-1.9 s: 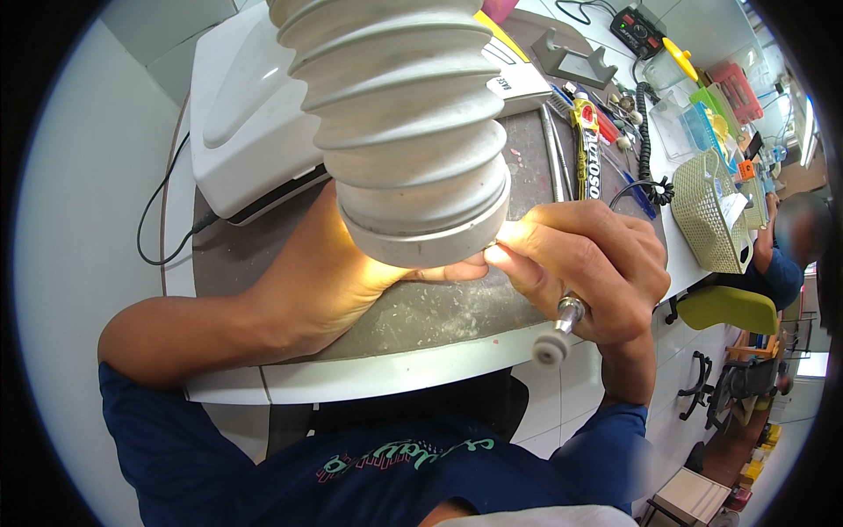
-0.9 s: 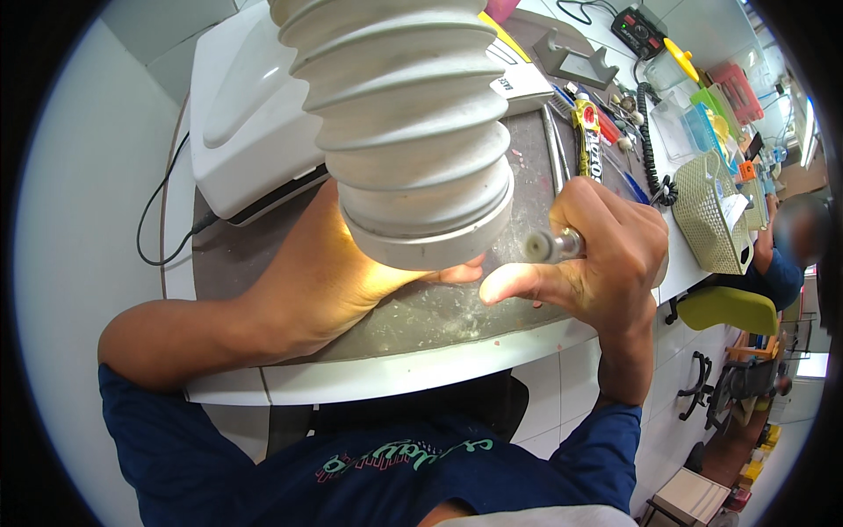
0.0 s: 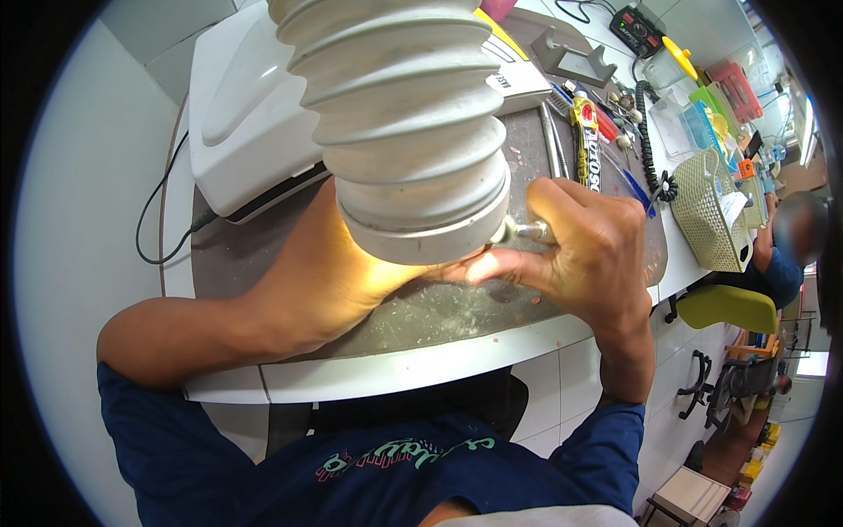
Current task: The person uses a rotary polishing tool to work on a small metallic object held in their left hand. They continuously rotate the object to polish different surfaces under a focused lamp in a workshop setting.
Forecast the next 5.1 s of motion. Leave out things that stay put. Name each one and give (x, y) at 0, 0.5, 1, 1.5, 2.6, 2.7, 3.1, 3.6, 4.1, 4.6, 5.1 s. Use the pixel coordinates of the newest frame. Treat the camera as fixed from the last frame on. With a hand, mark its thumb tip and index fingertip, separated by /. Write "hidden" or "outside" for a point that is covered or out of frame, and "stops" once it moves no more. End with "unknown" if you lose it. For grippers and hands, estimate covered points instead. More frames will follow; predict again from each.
rotary polishing handpiece: (541, 232) (543, 228) (548, 221) (553, 217) (545, 223) (540, 234) (544, 223) (540, 224) (552, 224) (543, 225) (542, 230)
left hand: (465, 265)/(442, 205) (467, 267)/(449, 205) (469, 267)/(452, 205) (466, 264)/(450, 203) (467, 258)/(454, 203) (466, 264)/(455, 207) (468, 257)/(449, 197) (469, 256)/(462, 209) (470, 259)/(458, 206) (454, 243)/(453, 201) (469, 250)/(456, 208)
right hand: (468, 280)/(557, 234) (466, 278)/(557, 234) (472, 267)/(563, 228) (470, 262)/(565, 227) (467, 274)/(556, 228) (464, 276)/(557, 232) (468, 269)/(556, 223) (466, 276)/(555, 231) (474, 268)/(560, 227) (469, 267)/(555, 227) (467, 272)/(553, 232)

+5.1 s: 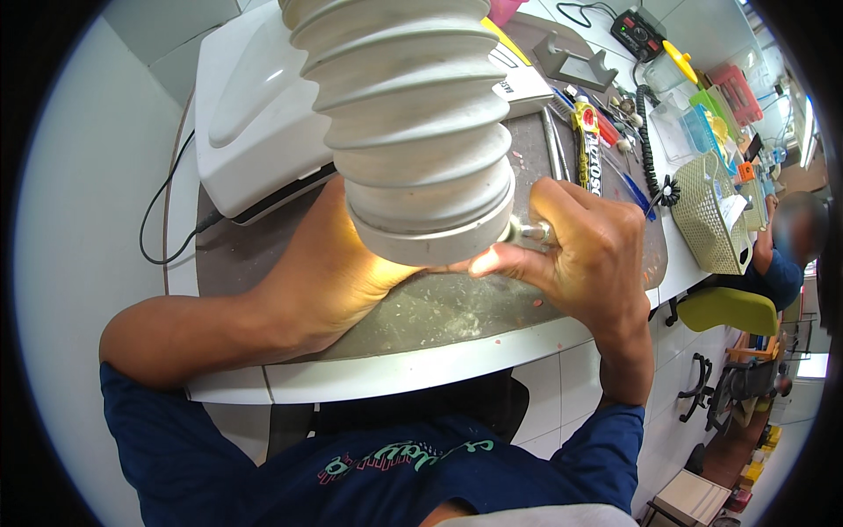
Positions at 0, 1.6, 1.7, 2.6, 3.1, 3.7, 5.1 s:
rotary polishing handpiece: (543, 233) (546, 251) (543, 255) (546, 249) (544, 257) stops
left hand: (471, 252)/(459, 211) (474, 265)/(476, 249) (474, 264)/(475, 249) (478, 282)/(484, 248) (475, 283)/(475, 241) (480, 281)/(477, 233) (478, 281)/(481, 220)
right hand: (469, 274)/(553, 235) (464, 295)/(558, 258) (463, 297)/(557, 260) (467, 301)/(558, 255) (464, 308)/(558, 263) (468, 308)/(561, 262) (466, 307)/(564, 265)

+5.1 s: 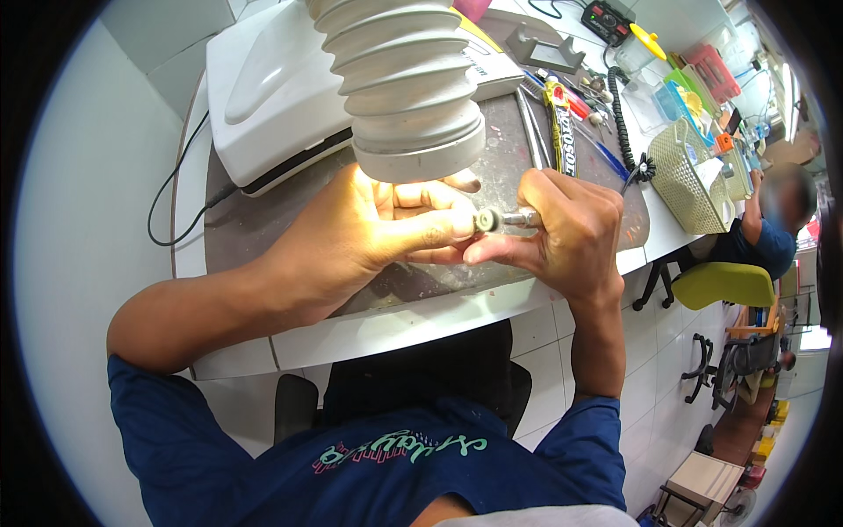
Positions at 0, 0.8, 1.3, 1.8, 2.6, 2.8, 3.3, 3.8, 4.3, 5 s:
rotary polishing handpiece: (528, 217) (528, 162) (524, 174) (521, 181) (512, 184) (515, 182) (513, 181) (514, 178) (516, 174) (520, 171)
left hand: (467, 226)/(467, 182) (445, 190)/(446, 169) (459, 214)/(441, 171) (454, 196)/(449, 161) (443, 185)/(454, 157) (444, 186)/(454, 158) (449, 194)/(454, 161) (452, 190)/(457, 160) (464, 206)/(458, 164) (453, 193)/(458, 151)
right hand: (460, 265)/(547, 220) (475, 197)/(533, 163) (477, 193)/(530, 177) (469, 200)/(522, 176) (450, 226)/(522, 185) (451, 227)/(524, 185) (451, 223)/(527, 182) (451, 220)/(527, 181) stops

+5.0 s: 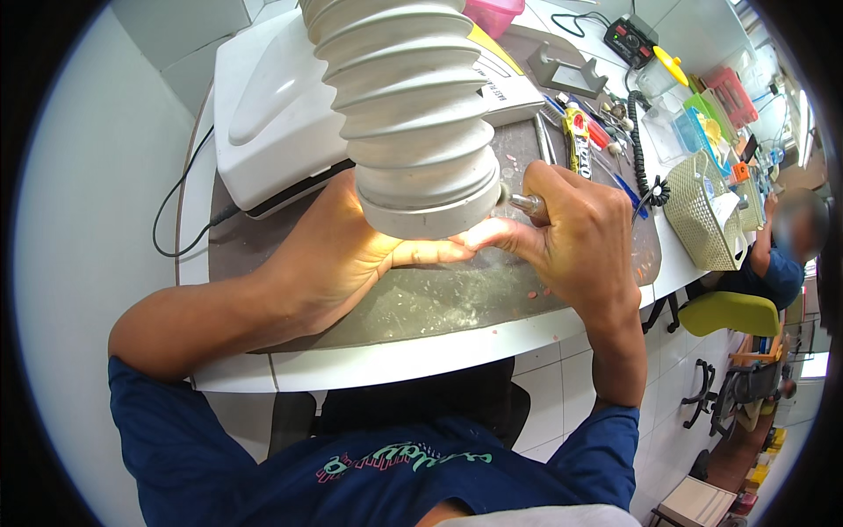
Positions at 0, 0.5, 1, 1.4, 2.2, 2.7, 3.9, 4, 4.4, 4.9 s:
rotary polishing handpiece: (533, 206) (527, 211) (523, 214) (534, 205) (521, 220) (531, 210) (528, 210) (526, 222) stops
left hand: (461, 234)/(470, 184) (468, 252)/(469, 195) (469, 242)/(470, 198) (455, 217)/(467, 179) (467, 248)/(453, 188) (471, 251)/(455, 193) (464, 234)/(459, 193) (463, 237)/(457, 193) (463, 244)/(457, 195) (466, 247)/(459, 194)

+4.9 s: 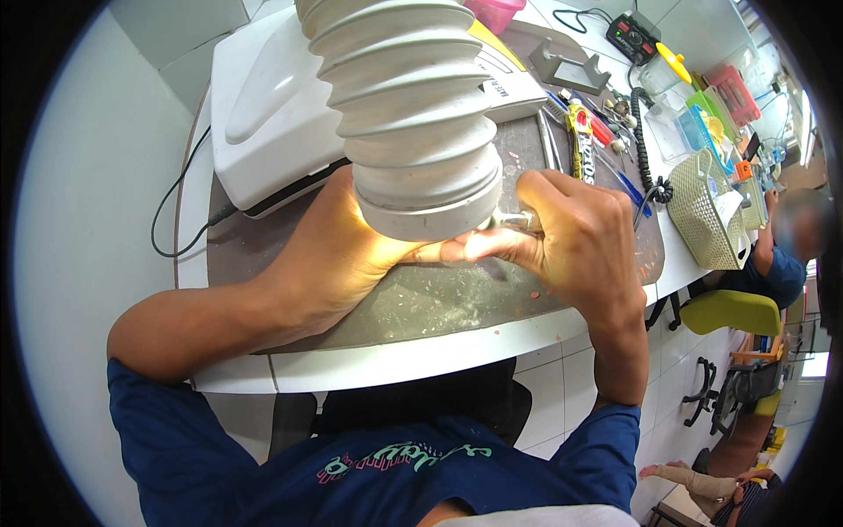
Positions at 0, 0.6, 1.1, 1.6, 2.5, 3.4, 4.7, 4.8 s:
rotary polishing handpiece: (529, 220) (539, 206) (533, 210) (534, 208) (533, 208) (527, 216) (543, 209) (545, 208)
right hand: (463, 261)/(541, 216) (467, 251)/(547, 209) (464, 252)/(544, 215) (462, 250)/(545, 213) (460, 249)/(548, 216) (460, 253)/(544, 217) (470, 248)/(547, 214) (475, 242)/(550, 212)

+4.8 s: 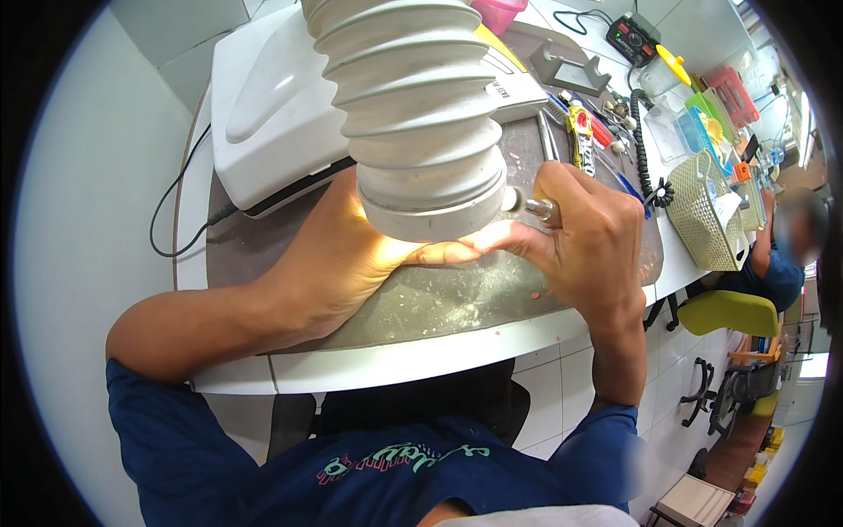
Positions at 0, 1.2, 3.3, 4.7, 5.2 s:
left hand: (480, 254)/(471, 196) (462, 215)/(476, 178) (463, 221)/(475, 197) (455, 217)/(468, 185) (455, 224)/(467, 183)
right hand: (476, 243)/(550, 213) (477, 251)/(551, 216) (464, 258)/(548, 221) stops

